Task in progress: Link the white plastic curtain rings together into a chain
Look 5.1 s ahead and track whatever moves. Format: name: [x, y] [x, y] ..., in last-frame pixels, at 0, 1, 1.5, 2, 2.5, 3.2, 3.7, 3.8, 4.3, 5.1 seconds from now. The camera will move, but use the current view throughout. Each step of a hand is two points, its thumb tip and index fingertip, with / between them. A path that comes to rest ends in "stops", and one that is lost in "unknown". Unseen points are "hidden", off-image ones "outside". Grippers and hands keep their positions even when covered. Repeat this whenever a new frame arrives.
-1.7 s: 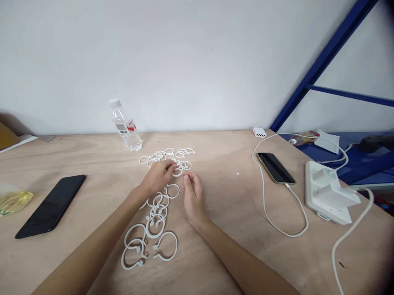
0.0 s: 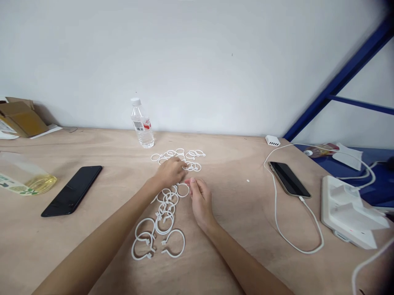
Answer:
white plastic curtain ring: [185, 166] [184, 186] [178, 184] hidden hidden hidden hidden hidden hidden hidden
white plastic curtain ring: [191, 166] [191, 166] [191, 166] [191, 166] [188, 169] [183, 188] [180, 186] [181, 186] hidden hidden
white plastic curtain ring: [196, 167] [196, 167] [196, 167] [196, 167] [196, 167] [196, 167] [196, 167] [196, 167] [195, 171] [190, 183]
left hand: [184, 170]/[187, 168] [179, 180]/[181, 187] [175, 178]/[173, 190] [177, 178]/[189, 175] [186, 169]/[187, 171] [180, 184]/[180, 190] [177, 179]/[175, 189] [175, 182]/[178, 188] [189, 174]/[193, 174] [183, 177]/[189, 174]
right hand: [192, 178]/[185, 182] [185, 183]/[183, 194] [182, 186]/[178, 196] [196, 177]/[187, 180] [197, 176]/[191, 179] [186, 182]/[184, 192] [181, 185]/[179, 196] [185, 181]/[180, 189] [196, 177]/[192, 178] [192, 178]/[189, 180]

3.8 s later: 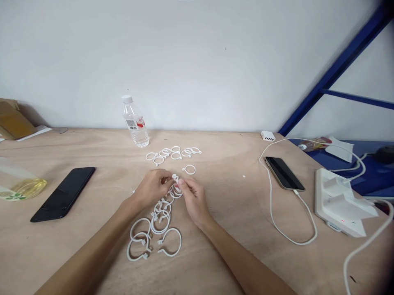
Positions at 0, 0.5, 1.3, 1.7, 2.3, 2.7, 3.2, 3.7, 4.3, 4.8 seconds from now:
white plastic curtain ring: [190, 170] [190, 169] [183, 181] [180, 182] [176, 180] [179, 190] [180, 198] [185, 212] stops
white plastic curtain ring: [159, 161] [159, 161] [159, 161] [159, 161] [159, 161] [158, 160] [158, 168] [178, 182] [176, 179] hidden
left hand: [170, 181]/[174, 186] [184, 172]/[189, 172] [178, 175]/[184, 172] [178, 179]/[179, 184] [178, 174]/[175, 183] [158, 163]/[165, 159] [162, 166]/[164, 166] [175, 180]/[182, 180] [175, 175]/[176, 184] [154, 164]/[160, 158]
right hand: [180, 179]/[175, 188] [191, 175]/[187, 176] [187, 176]/[185, 179] [184, 177]/[183, 179] [181, 180]/[178, 191] [175, 187]/[177, 200] [179, 182]/[178, 174] [179, 179]/[178, 186] [181, 180]/[177, 189] [181, 179]/[178, 182]

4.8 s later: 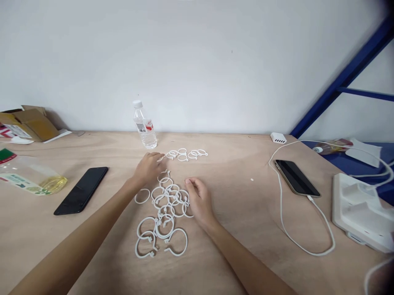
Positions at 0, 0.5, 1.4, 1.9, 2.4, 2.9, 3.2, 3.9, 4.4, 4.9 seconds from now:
white plastic curtain ring: [160, 158] [166, 166] [188, 184] [192, 184] [193, 183] [193, 182] [195, 181] [182, 187] [182, 184] [182, 184]
white plastic curtain ring: [171, 155] [171, 155] [171, 155] [171, 155] [171, 155] [171, 155] [171, 155] [171, 155] [169, 156] [165, 167]
left hand: [162, 165]/[167, 159] [172, 165]/[172, 163] [185, 179]/[181, 188] [189, 179]/[187, 188] [189, 178]/[189, 186] [190, 179]/[187, 185] [193, 175]/[190, 187] [177, 187]/[181, 187] [167, 161]/[170, 157] [164, 163]/[165, 168]
right hand: [187, 180]/[184, 183] [193, 177]/[190, 177] [191, 179]/[190, 187] [194, 177]/[194, 188] [195, 175]/[194, 187] [195, 173]/[196, 188] [197, 174]/[198, 188] unknown

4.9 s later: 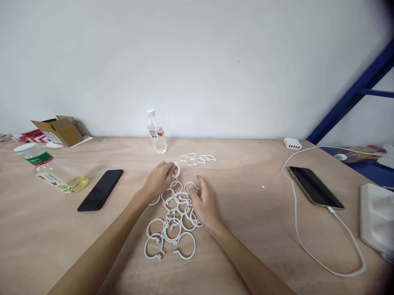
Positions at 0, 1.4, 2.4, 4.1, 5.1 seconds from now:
white plastic curtain ring: [183, 158] [183, 158] [194, 186] hidden hidden
white plastic curtain ring: [191, 162] [191, 162] [191, 162] [196, 181] [198, 186]
left hand: [174, 167]/[175, 172] [185, 191]/[192, 193] [192, 181]/[194, 185] [192, 175]/[195, 180] [195, 183]/[195, 189]
right hand: [192, 186]/[195, 176] [199, 182]/[195, 180] [201, 180]/[196, 186] unknown

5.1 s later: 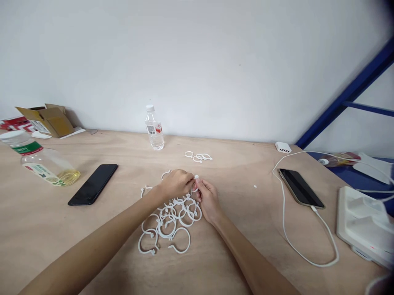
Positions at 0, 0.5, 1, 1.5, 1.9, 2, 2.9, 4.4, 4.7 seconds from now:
white plastic curtain ring: [189, 154] [189, 154] [189, 154] [189, 157] [194, 182] [193, 182] [188, 189] hidden hidden
white plastic curtain ring: [198, 158] [198, 158] [198, 158] [198, 158] [198, 158] [198, 158] [198, 158] [188, 184] [187, 182]
left hand: [192, 180]/[190, 186] [189, 178]/[186, 187] [191, 183]/[193, 182] [189, 159]/[190, 160] [191, 178]/[193, 181] [191, 179]/[193, 183] [183, 175]/[196, 171] [186, 180]/[187, 186] [185, 179]/[187, 184]
right hand: [196, 178]/[195, 189] [192, 181]/[190, 193] [192, 180]/[193, 182] [195, 181]/[193, 179] [199, 176]/[195, 183] [198, 177]/[194, 186] [187, 188]/[191, 199] [191, 180]/[190, 191] [189, 182]/[188, 192]

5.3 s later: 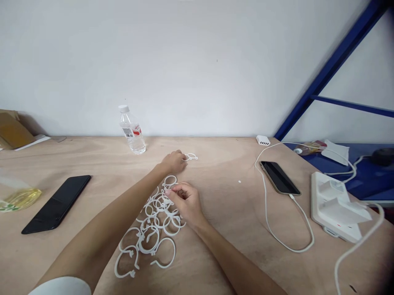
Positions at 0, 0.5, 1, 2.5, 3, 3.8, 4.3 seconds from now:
white plastic curtain ring: [184, 157] [182, 182] [177, 186] hidden hidden hidden hidden
white plastic curtain ring: [192, 156] [192, 156] [192, 156] [185, 165] [176, 188] [168, 191] hidden
left hand: [186, 163]/[186, 161] [178, 177]/[178, 184] [174, 182]/[173, 191] [186, 164]/[185, 169] [173, 186]/[172, 189] [166, 185]/[165, 192] [126, 221]/[137, 208]
right hand: [167, 191]/[170, 195] [186, 177]/[183, 182] [180, 181]/[178, 193] [193, 176]/[191, 178] [180, 180]/[179, 192] [172, 187]/[170, 197] [189, 176]/[186, 181]

